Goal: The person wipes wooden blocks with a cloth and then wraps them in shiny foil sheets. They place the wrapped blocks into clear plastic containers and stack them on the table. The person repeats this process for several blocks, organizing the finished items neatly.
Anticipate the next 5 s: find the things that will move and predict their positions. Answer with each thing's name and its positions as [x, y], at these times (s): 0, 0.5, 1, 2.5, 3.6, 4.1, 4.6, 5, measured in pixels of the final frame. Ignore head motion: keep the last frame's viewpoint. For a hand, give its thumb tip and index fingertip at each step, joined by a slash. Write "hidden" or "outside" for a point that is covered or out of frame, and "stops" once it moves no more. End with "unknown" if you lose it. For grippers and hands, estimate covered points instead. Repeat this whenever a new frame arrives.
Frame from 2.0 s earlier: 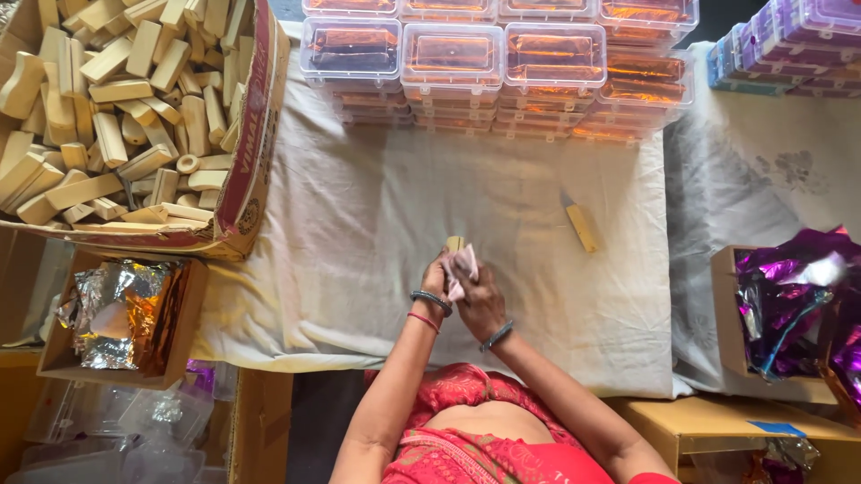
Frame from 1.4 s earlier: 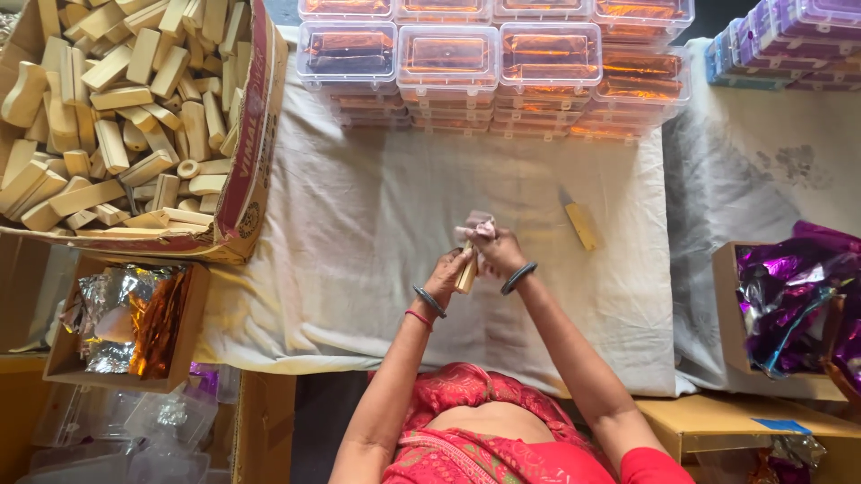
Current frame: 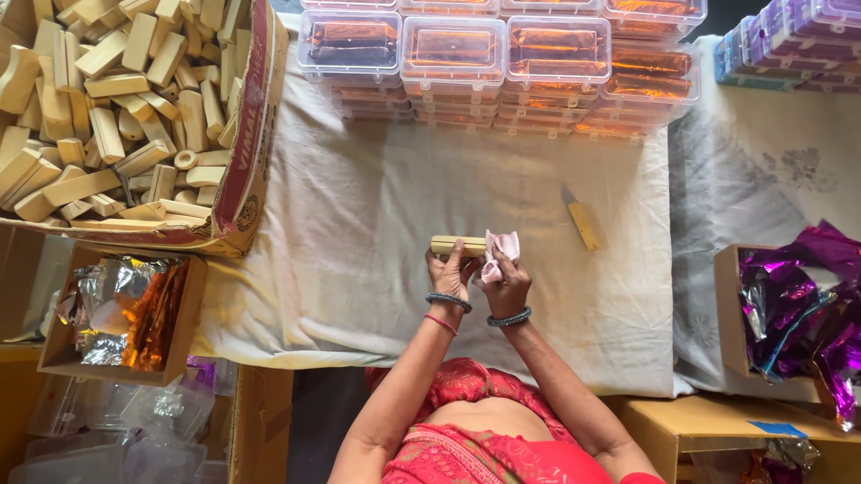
pale wooden block: [457, 246] [453, 261] [468, 276] [458, 254] [447, 251] [468, 273] [451, 256] [449, 256]
pink wiping cloth: [499, 254] [512, 258] [482, 238] [463, 279] [485, 282] [488, 245] [460, 285] [493, 267]
left hand: [459, 241]/[443, 240] [437, 240]/[447, 235] [454, 242]/[480, 269] [446, 236]/[461, 235] [440, 231]/[451, 241] [469, 248]/[477, 269] [438, 244]/[440, 234] [438, 238]/[443, 232]
right hand: [480, 268]/[493, 242] [492, 265]/[503, 250] [475, 235]/[473, 234] [461, 297]/[452, 278] [479, 301]/[476, 289] [476, 237]/[478, 234] [454, 297]/[446, 277] [478, 274]/[484, 257]

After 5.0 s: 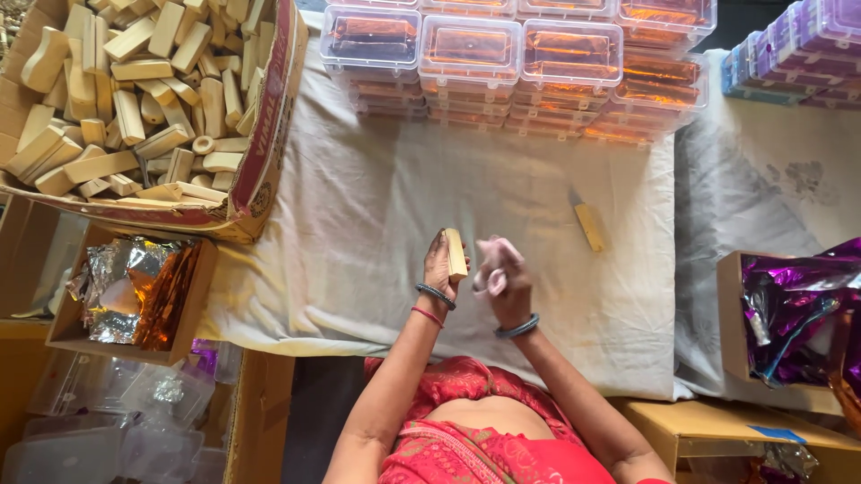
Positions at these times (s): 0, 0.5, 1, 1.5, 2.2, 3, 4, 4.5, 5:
pale wooden block: [455, 253] [466, 257] [477, 247] [498, 268] [573, 232] stops
pink wiping cloth: [498, 265] [476, 256] [491, 258] [520, 287] [587, 308] [543, 245] [519, 253] stops
orange and silver foil sheet: hidden hidden hidden hidden hidden hidden [155, 280] [154, 275] [140, 259]
left hand: [443, 236]/[449, 230] [456, 246]/[467, 255] [471, 239]/[474, 224] [498, 264]/[491, 248] [532, 266]/[540, 240] [430, 314]/[431, 302] [177, 275]/[151, 243] [192, 283]/[162, 253] [126, 250]/[123, 244]
right hand: [483, 271]/[489, 255] [466, 262]/[467, 244] [478, 251]/[488, 233] [511, 294]/[513, 278] [579, 307]/[595, 284] [532, 248]/[538, 239] [522, 259]/[535, 253] stops

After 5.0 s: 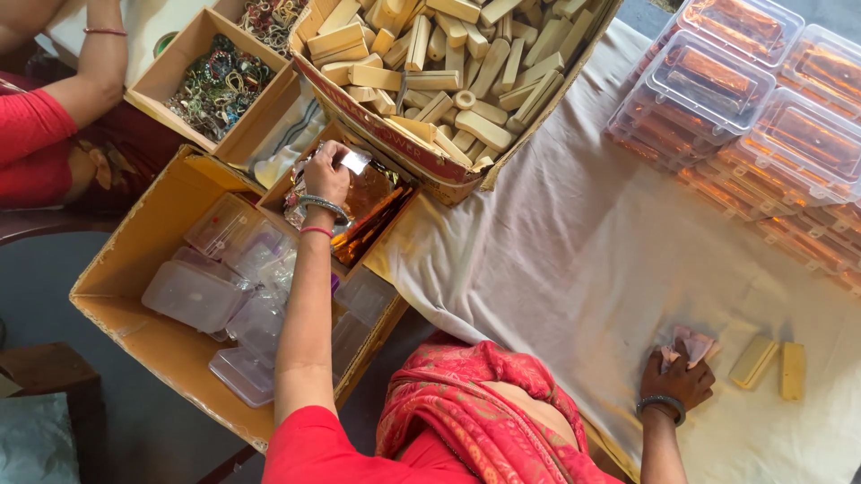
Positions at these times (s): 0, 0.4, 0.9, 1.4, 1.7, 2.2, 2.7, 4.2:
orange and silver foil sheet: [350, 172] [415, 188] [595, 276] [610, 296] [605, 294] [604, 294] [627, 297] [622, 309]
left hand: [344, 159]/[346, 153] [414, 194]/[420, 179] [579, 313]/[592, 304] [595, 343]/[598, 338] [604, 349]/[598, 339] [600, 354]/[601, 343] [611, 361]/[610, 349] [629, 370]/[639, 316]
right hand: [660, 351]/[676, 350] [657, 351]/[675, 354] [671, 381]/[690, 370] [655, 354]/[685, 344] [610, 328]/[655, 313] [623, 328]/[653, 307] [654, 330]/[660, 321] [683, 376]/[686, 364]

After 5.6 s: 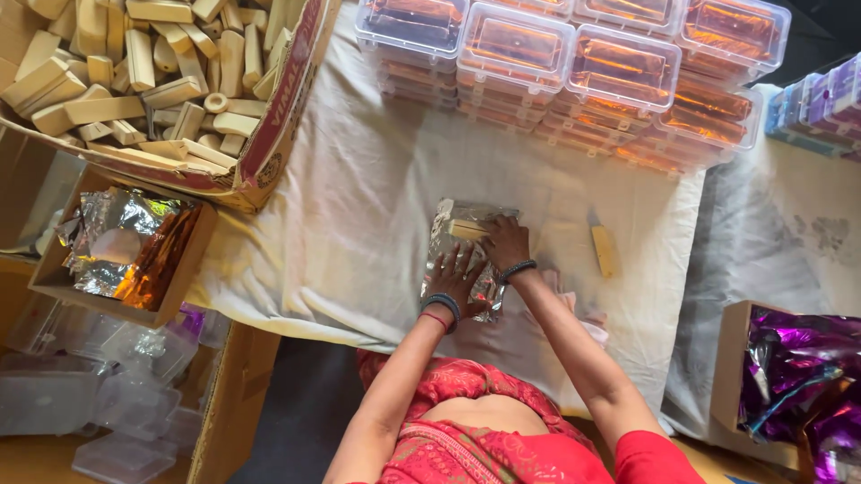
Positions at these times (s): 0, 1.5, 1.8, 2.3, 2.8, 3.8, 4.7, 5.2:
orange and silver foil sheet: [468, 257] [463, 263] [470, 265] [475, 251] [472, 251] [506, 249] [511, 246] [495, 244]
left hand: [489, 306]/[485, 257] [483, 312]/[483, 259] [466, 266]/[467, 231] [465, 273]/[464, 243] [462, 275]/[466, 241] [497, 222]/[504, 215] [502, 242]/[507, 211] [507, 284]/[512, 257]
right hand: [481, 239]/[479, 223] [485, 253]/[486, 247] [486, 260]/[488, 254] [500, 258]/[502, 250] [486, 250]/[485, 235] [524, 241]/[525, 224] [520, 234]/[519, 223] [515, 239]/[514, 222]

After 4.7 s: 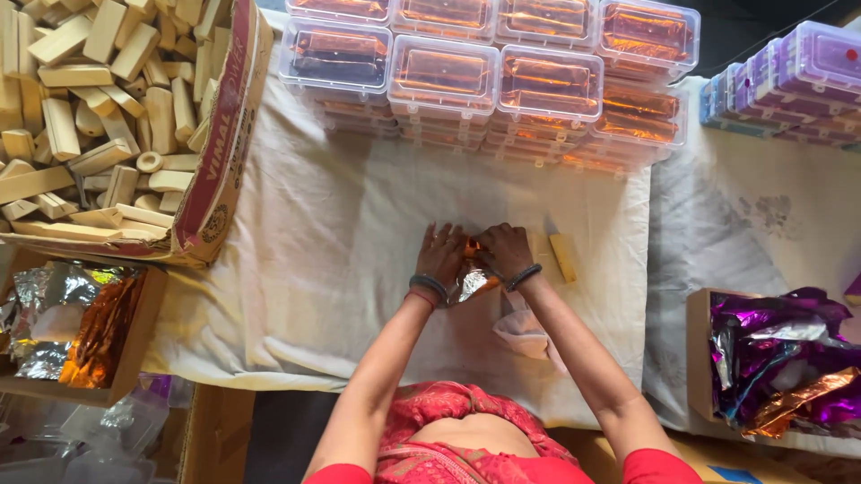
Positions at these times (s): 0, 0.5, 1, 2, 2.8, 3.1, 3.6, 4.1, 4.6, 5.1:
orange and silver foil sheet: [472, 266] [456, 267] [454, 269] [452, 275] [454, 265] [451, 253] [456, 254] [452, 264] stops
left hand: [462, 264]/[463, 233] [474, 305]/[475, 278] [472, 322]/[481, 293] [475, 346]/[486, 311] [434, 258]/[425, 251] [428, 250]/[424, 246] [466, 281]/[465, 260] [467, 317]/[463, 288] [465, 329]/[471, 298] [463, 334]/[472, 299]
right hand: [480, 253]/[478, 242] [475, 259]/[472, 243] [473, 265]/[471, 252] [467, 271]/[467, 253] [466, 262]/[466, 246] [466, 262]/[467, 248] [467, 262]/[469, 248] [465, 262]/[465, 245] [470, 264]/[470, 254] [468, 274]/[469, 263]

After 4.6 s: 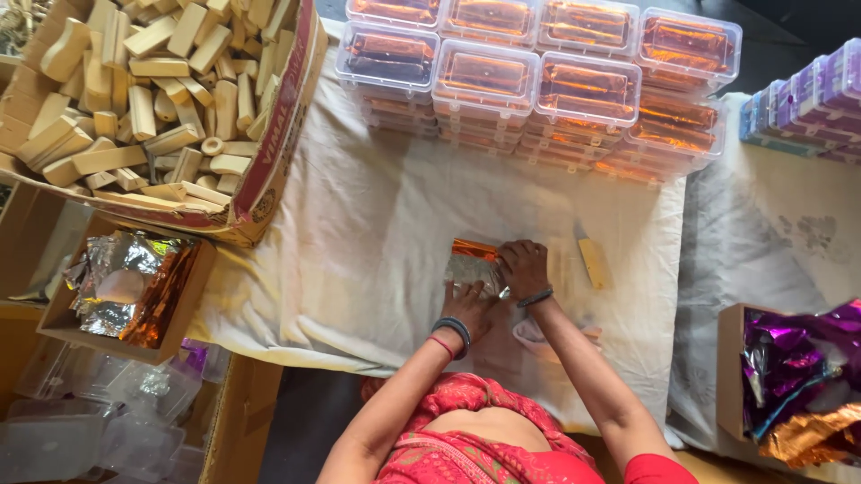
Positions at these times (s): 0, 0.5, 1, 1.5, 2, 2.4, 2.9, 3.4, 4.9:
orange and silver foil sheet: [478, 263] [476, 265] [476, 267] [478, 268] [476, 269] [476, 272] [479, 274] [485, 263] [536, 206]
small knife with wooden handle: [591, 259] [591, 259] [591, 259] [591, 259] [591, 259] [591, 259] [591, 259] [591, 259] [546, 259]
left hand: [488, 324]/[496, 295] [486, 329]/[497, 296] [486, 325]/[495, 294] [485, 325]/[496, 293] [487, 324]/[497, 294] [485, 326]/[496, 299] [479, 338]/[491, 316] [478, 345]/[490, 322] [471, 343]/[480, 327]
right hand: [497, 261]/[498, 251] [495, 270]/[497, 259] [491, 270]/[494, 260] [491, 268]/[493, 251] [493, 275]/[494, 265] [495, 275]/[495, 262] [494, 284]/[493, 277] [495, 278]/[494, 260] [557, 267]/[561, 252]

